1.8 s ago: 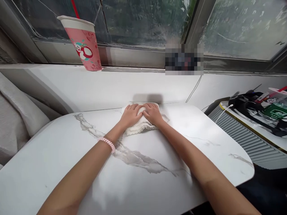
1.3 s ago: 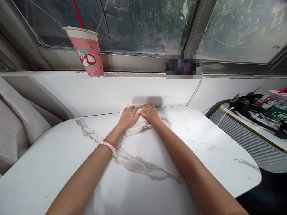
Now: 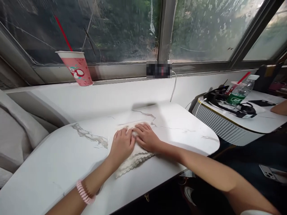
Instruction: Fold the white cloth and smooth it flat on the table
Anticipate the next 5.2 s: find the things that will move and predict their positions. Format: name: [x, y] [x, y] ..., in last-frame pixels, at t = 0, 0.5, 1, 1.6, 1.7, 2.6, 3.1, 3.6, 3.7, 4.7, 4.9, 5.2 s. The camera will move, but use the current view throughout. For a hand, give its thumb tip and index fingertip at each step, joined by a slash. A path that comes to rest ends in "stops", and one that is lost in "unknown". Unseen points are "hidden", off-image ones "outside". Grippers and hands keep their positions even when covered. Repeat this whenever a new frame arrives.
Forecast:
white cloth: [131, 148] [128, 161] [95, 192] [107, 130] [107, 128] [83, 150] outside [52, 158] [63, 144] [62, 149] [32, 190] outside
left hand: [132, 136]/[134, 132] [128, 150]/[130, 141] [95, 175]/[99, 158] [105, 124]/[107, 119] [104, 122]/[106, 118] [79, 144]/[84, 136] outside/[36, 197] [55, 146]/[63, 139] [63, 135]/[69, 131] [61, 142]/[67, 136] [41, 170]/[51, 158] [38, 211]/[49, 188]
right hand: [137, 136]/[132, 131] [132, 150]/[127, 141] [98, 181]/[93, 163] [108, 126]/[106, 121] [107, 124]/[104, 120] [84, 146]/[83, 138] outside [53, 155]/[56, 145] [63, 141]/[64, 134] [62, 147]/[64, 140] [42, 178]/[46, 166] outside/[38, 200]

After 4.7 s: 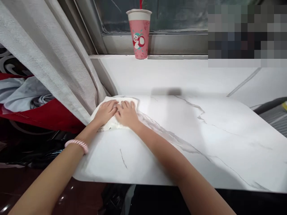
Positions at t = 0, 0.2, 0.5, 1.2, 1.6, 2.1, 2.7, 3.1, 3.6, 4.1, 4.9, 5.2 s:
white cloth: [115, 113] [101, 136] [104, 165] [137, 119] [142, 104] [159, 105] [165, 144] [202, 167] [186, 119] [183, 106] [209, 139] [225, 171]
left hand: [115, 107]/[118, 104] [105, 124]/[110, 118] [107, 152]/[111, 140] [136, 110]/[137, 107] [142, 97]/[143, 94] [161, 97]/[160, 96] [172, 135]/[163, 123] [207, 160]/[198, 138] [193, 112]/[187, 103] [189, 99]/[184, 95] [217, 133]/[209, 119] [231, 166]/[223, 143]
right hand: [116, 111]/[116, 106] [107, 131]/[108, 123] [109, 162]/[107, 146] [138, 116]/[135, 110] [142, 101]/[143, 94] [161, 101]/[159, 95] [172, 139]/[168, 124] [209, 158]/[198, 140] [192, 108]/[187, 105] [188, 97]/[182, 94] [216, 127]/[209, 119] [233, 159]/[224, 144]

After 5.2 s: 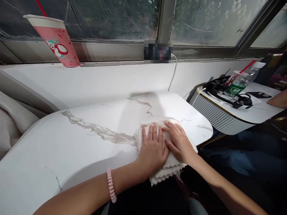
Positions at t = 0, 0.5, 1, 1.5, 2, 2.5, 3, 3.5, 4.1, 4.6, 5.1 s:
white cloth: [164, 149] [151, 153] [148, 118] [140, 105] [134, 108] [142, 142] [129, 155] [119, 114] [114, 109] [111, 129] [101, 176]
left hand: [167, 144]/[162, 128] [151, 146]/[148, 131] [150, 111]/[147, 104] [141, 97]/[140, 93] [134, 101]/[133, 97] [143, 133]/[141, 121] [130, 147]/[130, 131] [121, 107]/[121, 102] [114, 103]/[115, 98] [112, 125]/[110, 116] [105, 172]/[101, 146]
right hand: [166, 138]/[161, 129] [149, 140]/[147, 130] [149, 108]/[147, 105] [142, 95]/[140, 93] [134, 99]/[133, 97] [143, 129]/[139, 120] [130, 143]/[129, 130] [122, 105]/[120, 103] [116, 100]/[115, 99] [113, 120]/[111, 115] [103, 172]/[101, 149]

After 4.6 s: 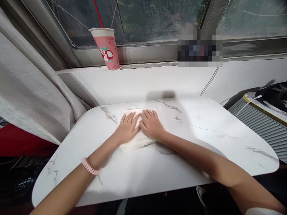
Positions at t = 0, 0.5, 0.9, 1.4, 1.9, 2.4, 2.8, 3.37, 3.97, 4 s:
white cloth: [139, 130] [132, 177] [111, 148] [117, 113] [99, 115] [81, 150] [79, 197] [121, 120] [127, 115] [128, 115]
left hand: [140, 126]/[139, 116] [134, 174]/[134, 147] [109, 135]/[115, 124] [115, 102]/[118, 102] [97, 106]/[100, 104] [78, 137]/[84, 130] [76, 183]/[83, 161] [119, 110]/[122, 107] [125, 106]/[127, 103] [125, 106]/[127, 103]
right hand: [142, 121]/[140, 116] [134, 174]/[131, 149] [111, 139]/[113, 127] [116, 106]/[117, 102] [98, 109]/[100, 105] [79, 141]/[83, 130] [79, 189]/[80, 165] [121, 113]/[121, 109] [127, 109]/[127, 105] [128, 109]/[127, 106]

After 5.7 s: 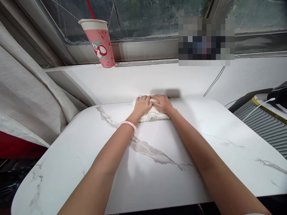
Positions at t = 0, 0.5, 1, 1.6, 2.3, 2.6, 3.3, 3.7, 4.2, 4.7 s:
white cloth: [152, 109] [153, 110] [165, 135] [190, 165] [165, 113] [164, 109] [162, 129] [160, 172] [148, 157] [141, 114]
left hand: [150, 101]/[151, 98] [151, 104]/[152, 100] [165, 125]/[163, 117] [192, 151]/[185, 134] [165, 105]/[164, 102] [163, 101]/[162, 99] [161, 119]/[159, 112] [159, 160]/[159, 142] [148, 145]/[148, 132] [140, 106]/[141, 102]
right hand: [153, 102]/[150, 98] [155, 105]/[152, 101] [168, 127]/[163, 119] [194, 153]/[186, 140] [168, 106]/[163, 102] [167, 102]/[162, 98] [165, 119]/[161, 113] [162, 162]/[159, 144] [151, 146]/[147, 134] [143, 106]/[141, 102]

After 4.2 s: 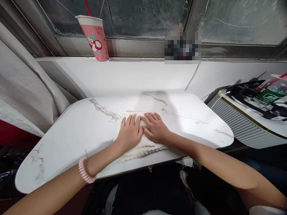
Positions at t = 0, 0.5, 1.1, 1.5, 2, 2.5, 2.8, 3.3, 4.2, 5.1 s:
white cloth: [140, 136] [133, 105] [132, 101] [132, 117] [122, 153] [112, 137] [107, 112] [103, 105] [68, 142] [73, 123]
left hand: [140, 126]/[140, 118] [132, 98]/[133, 95] [131, 94]/[131, 92] [130, 110]/[130, 105] [120, 141]/[122, 129] [111, 124]/[116, 119] [105, 103]/[108, 101] [100, 96]/[103, 95] [68, 130]/[75, 124] [73, 113]/[78, 110]
right hand: [143, 127]/[139, 119] [135, 98]/[133, 95] [135, 95]/[133, 93] [134, 110]/[132, 105] [123, 142]/[123, 129] [112, 130]/[115, 117] [107, 104]/[107, 102] [103, 97]/[104, 95] [69, 136]/[73, 128] [73, 117]/[75, 111]

